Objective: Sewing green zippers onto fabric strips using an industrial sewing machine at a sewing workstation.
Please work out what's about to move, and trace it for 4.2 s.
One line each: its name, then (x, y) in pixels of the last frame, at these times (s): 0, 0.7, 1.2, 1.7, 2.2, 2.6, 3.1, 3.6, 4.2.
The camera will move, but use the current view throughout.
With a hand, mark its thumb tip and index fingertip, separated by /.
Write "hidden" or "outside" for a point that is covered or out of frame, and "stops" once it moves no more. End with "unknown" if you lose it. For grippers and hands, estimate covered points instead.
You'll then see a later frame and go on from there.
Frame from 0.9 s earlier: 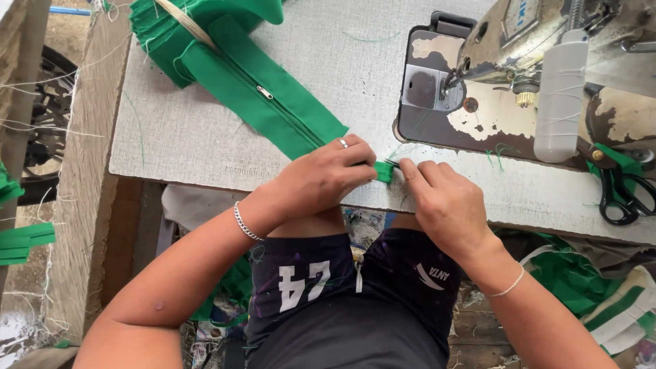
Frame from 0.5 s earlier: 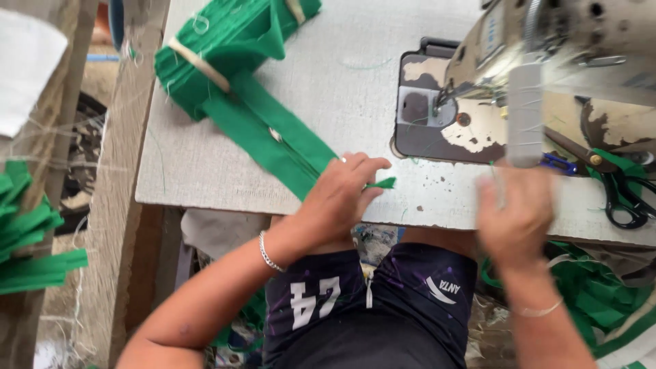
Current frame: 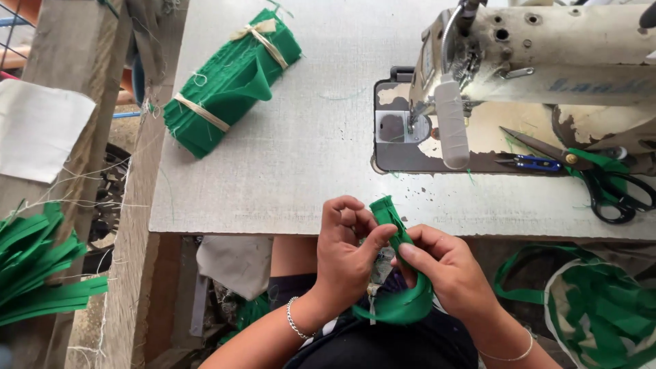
green fabric strip with zipper: (405, 287) (414, 275) (393, 233) (383, 262) (395, 247) (384, 265) (383, 257) (379, 235) (382, 242)
left hand: (391, 229)/(362, 211) (371, 228)/(384, 218) (381, 228)/(390, 224) (364, 228)/(369, 215) (375, 238)/(373, 210) (377, 247)/(385, 227) (373, 230)/(372, 226) (392, 238)/(384, 211) (374, 224)/(377, 214)
right hand: (401, 247)/(393, 256) (408, 234)/(411, 260) (395, 234)/(387, 229) (409, 223)/(397, 232) (399, 227)/(394, 242) (389, 235)/(386, 251) (385, 247)/(380, 251) (396, 235)/(389, 248) (390, 250)/(392, 216)

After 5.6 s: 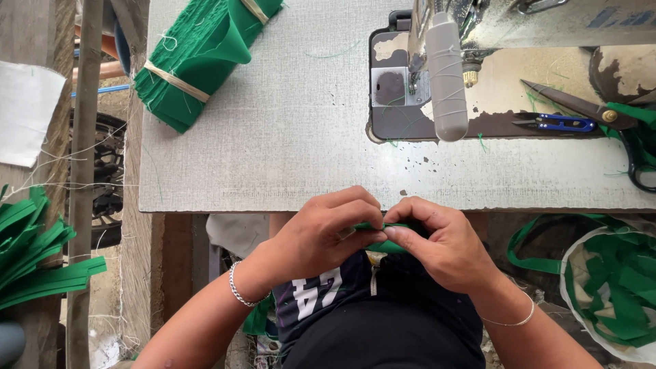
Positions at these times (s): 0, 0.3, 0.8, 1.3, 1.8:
green fabric strip with zipper: (390, 240) (384, 225) (395, 219) (400, 213) (392, 208)
left hand: (384, 231)/(384, 228) (387, 236)/(375, 230) (373, 221)/(374, 223) (368, 227)/(368, 227) (375, 228)/(374, 222)
right hand: (387, 228)/(381, 224) (392, 227)/(388, 227) (393, 218)/(406, 205) (383, 233)/(389, 245) (381, 226)/(381, 228)

